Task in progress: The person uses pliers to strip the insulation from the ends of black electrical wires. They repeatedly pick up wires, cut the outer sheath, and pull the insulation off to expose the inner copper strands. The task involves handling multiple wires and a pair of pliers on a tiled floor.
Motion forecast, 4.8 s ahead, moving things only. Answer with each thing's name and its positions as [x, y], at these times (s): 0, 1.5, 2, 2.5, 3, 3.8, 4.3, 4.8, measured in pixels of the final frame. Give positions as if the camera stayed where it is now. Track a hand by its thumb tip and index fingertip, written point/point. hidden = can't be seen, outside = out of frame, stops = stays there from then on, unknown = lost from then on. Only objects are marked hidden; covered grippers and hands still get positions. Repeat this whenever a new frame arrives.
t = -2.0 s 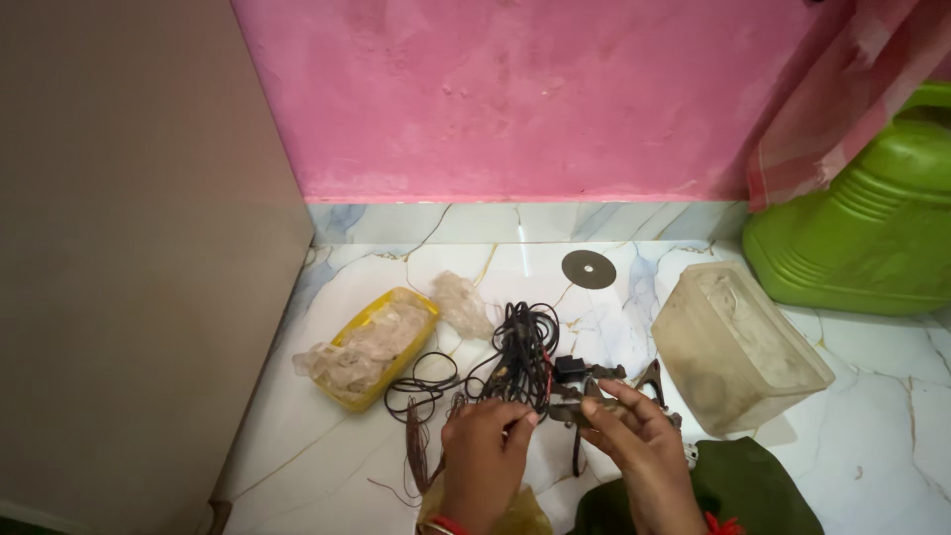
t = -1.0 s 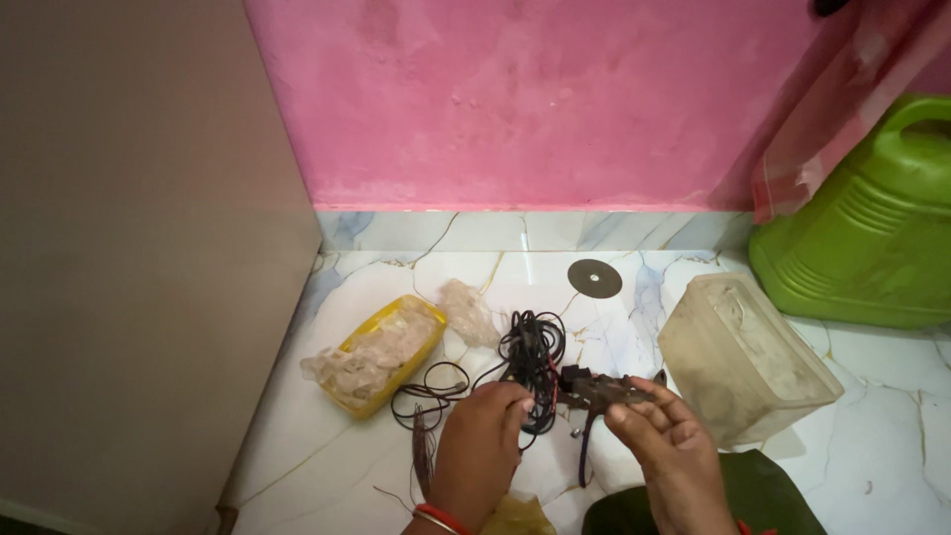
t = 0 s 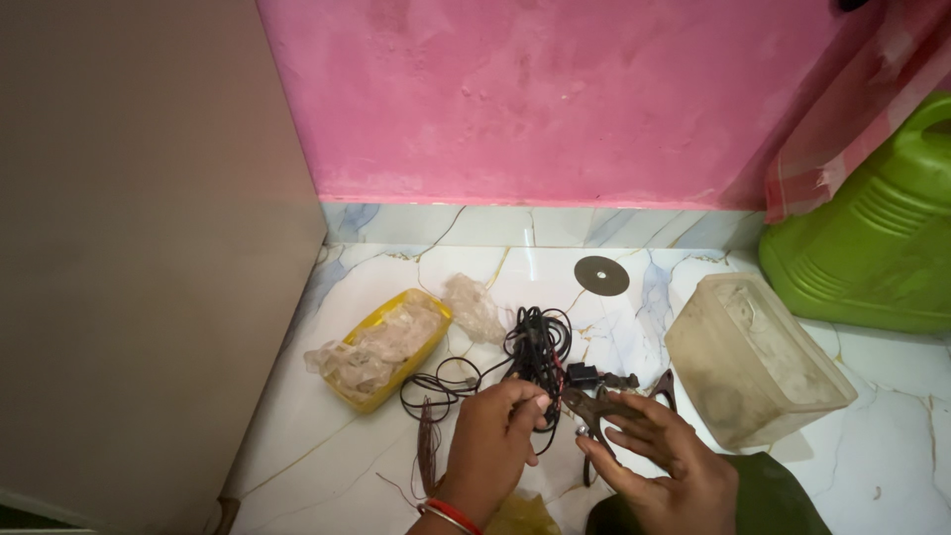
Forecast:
rusty metal pliers: [597, 413] [613, 418] [624, 413] [639, 442] [638, 446] [666, 466] [613, 436] [613, 413]
left hand: [544, 402]/[545, 405] [551, 410]/[555, 410] [556, 407]/[554, 406] [581, 427]/[576, 423] [580, 434]/[576, 430] [574, 425]/[571, 415] [561, 418]/[555, 416] [571, 422]/[571, 414]
right hand: [589, 441]/[621, 392] [617, 451]/[637, 390] [638, 437]/[652, 397] [599, 442]/[612, 413] [593, 444]/[593, 408] [671, 401]/[646, 429] [635, 424]/[618, 404] [645, 423]/[635, 389]

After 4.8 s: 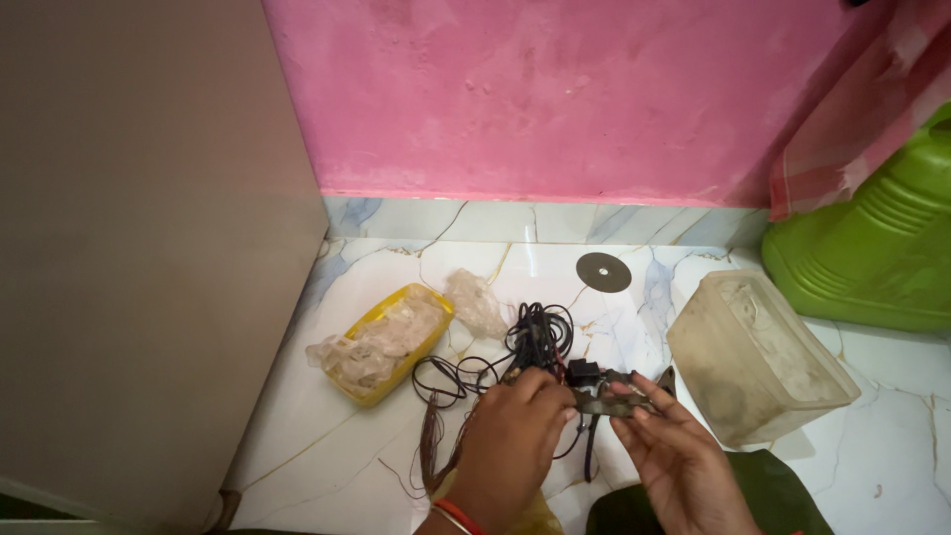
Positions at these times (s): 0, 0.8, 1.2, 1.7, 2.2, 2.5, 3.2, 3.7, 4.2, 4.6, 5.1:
rusty metal pliers: [612, 406] [632, 393] [626, 396] [624, 396] [626, 393] [627, 393] [632, 398] stops
left hand: [571, 413]/[570, 406] [565, 403]/[560, 399] [566, 402]/[562, 399] [557, 407]/[570, 391] [555, 403]/[568, 390] [554, 402]/[566, 390] [559, 411]/[569, 402] [567, 415]/[573, 398] [565, 407]/[555, 377] [568, 411]/[562, 382] [568, 415]/[561, 395]
right hand: [644, 415]/[634, 382] [647, 410]/[660, 371] [623, 426]/[648, 379] [630, 426]/[654, 374] [634, 424]/[655, 376] [637, 423]/[657, 377] [651, 425]/[656, 376] [652, 424]/[656, 374] [655, 428]/[671, 380] stops

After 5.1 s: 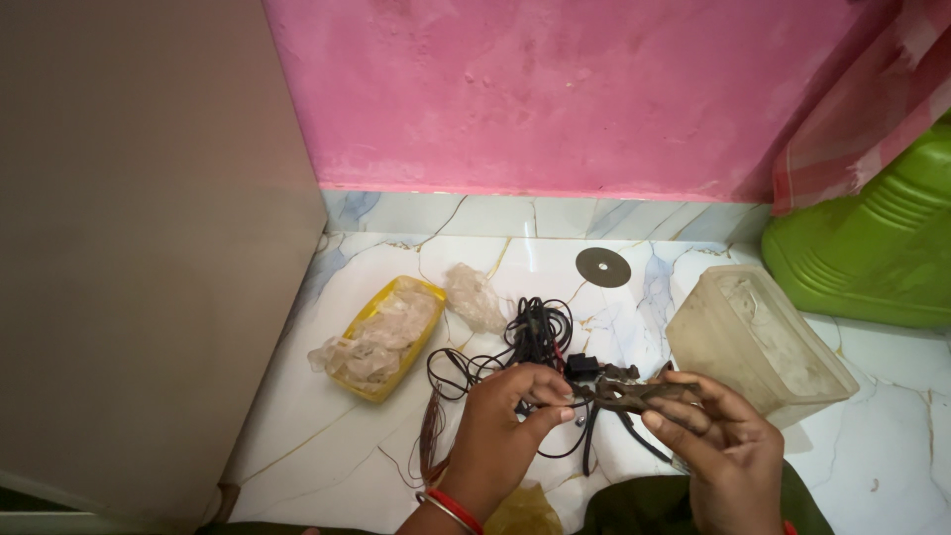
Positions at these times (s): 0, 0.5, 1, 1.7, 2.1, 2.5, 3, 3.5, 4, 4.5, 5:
left hand: [569, 414]/[562, 393] [570, 415]/[561, 397] [570, 412]/[565, 394] [570, 414]/[573, 405] [570, 414]/[572, 404] [568, 411]/[568, 404] [570, 417]/[572, 409] [573, 424]/[574, 414] stops
right hand: [658, 424]/[670, 380] [653, 426]/[665, 378] [651, 427]/[667, 370] [673, 406]/[663, 377] [667, 403]/[660, 374] [673, 397]/[664, 369] [685, 389]/[660, 375] [680, 389]/[659, 376] [678, 388]/[658, 374] [669, 393]/[655, 370] [679, 391]/[655, 377]

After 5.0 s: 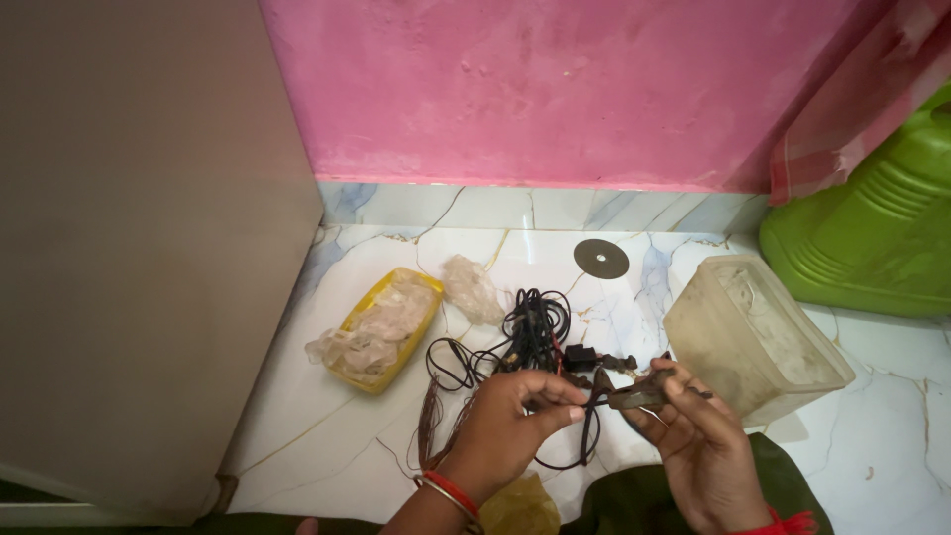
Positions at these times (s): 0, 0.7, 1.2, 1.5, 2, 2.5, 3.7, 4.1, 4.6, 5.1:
rusty metal pliers: [640, 394] [639, 395] [644, 392] [644, 392] [635, 394] [632, 409] [626, 379] [616, 388] [609, 405] [612, 418]
thin black electrical wire: [468, 366] [468, 364] [470, 365] [468, 365] [467, 365] [468, 365] [469, 372] [463, 369] [447, 353] [447, 359]
left hand: [578, 415]/[581, 403] [579, 413]/[578, 406] [573, 405]/[569, 397] [578, 412]/[575, 405] [574, 414]/[573, 412] [577, 416]/[581, 414] [565, 391]/[571, 376] [555, 385]/[558, 382] [554, 395]/[550, 394] [560, 410]/[554, 412]
right hand: [682, 381]/[657, 367] [674, 377]/[658, 364] [680, 376]/[666, 368] [686, 373]/[670, 371] [664, 379]/[655, 366] [597, 415]/[638, 377] [619, 401]/[657, 368] [601, 413]/[653, 381] [618, 409]/[623, 428] [636, 392]/[602, 424]

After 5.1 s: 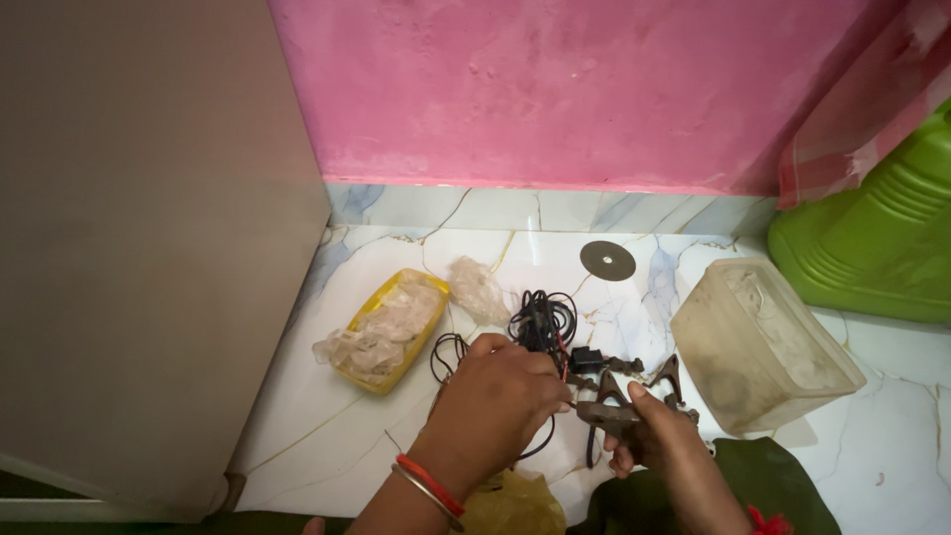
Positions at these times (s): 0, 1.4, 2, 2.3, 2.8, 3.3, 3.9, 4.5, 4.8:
left hand: [563, 408]/[557, 410] [585, 416]/[574, 415] [557, 395]/[551, 395] [555, 398]/[543, 401] [556, 402]/[548, 404] [565, 409]/[559, 413] [557, 429]/[558, 420] [560, 427]/[561, 419] [556, 437]/[562, 430]
right hand: [639, 391]/[605, 424] [679, 376]/[615, 422] [650, 388]/[616, 403] [639, 402]/[610, 400] [648, 397]/[620, 400] [621, 415]/[621, 396] [601, 424]/[624, 415] [583, 417]/[615, 428] [583, 416]/[616, 426]

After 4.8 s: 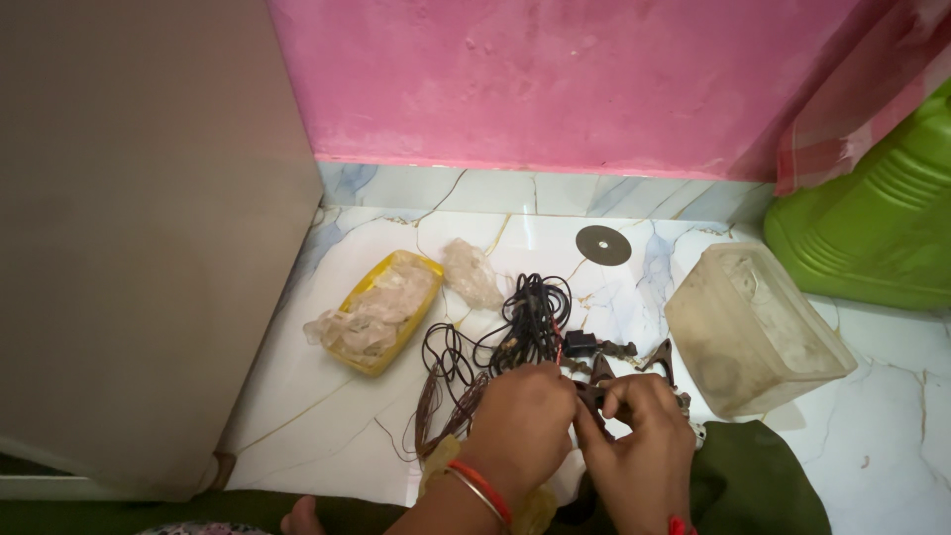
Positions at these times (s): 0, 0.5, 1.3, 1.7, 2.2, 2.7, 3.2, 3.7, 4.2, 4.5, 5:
rusty metal pliers: [597, 398] [599, 394] [599, 390] [617, 377] [596, 389] [578, 407] [574, 411] [568, 417] [561, 424] stops
thin black electrical wire: [453, 357] [449, 354] [448, 343] [457, 345] [450, 337] [451, 329] [457, 334] [456, 341] [521, 373] [466, 348] [666, 357]
left hand: [553, 423]/[559, 415] [545, 388]/[535, 394] [544, 403]/[542, 408] [531, 363]/[534, 374] [547, 371]/[548, 365] [541, 386]/[553, 377] [560, 392]/[570, 381] [602, 446]/[573, 452] [535, 398]/[581, 301] [580, 446]/[638, 370] [604, 527]/[626, 510]
right hand: [580, 402]/[614, 411] [580, 399]/[605, 373] [588, 393]/[613, 380] [602, 381]/[619, 367] [619, 366]/[598, 380] [575, 414]/[576, 405] [560, 432]/[557, 414] [548, 433]/[558, 381] [489, 478]/[504, 383] [529, 435]/[514, 371] [753, 332]/[689, 290]

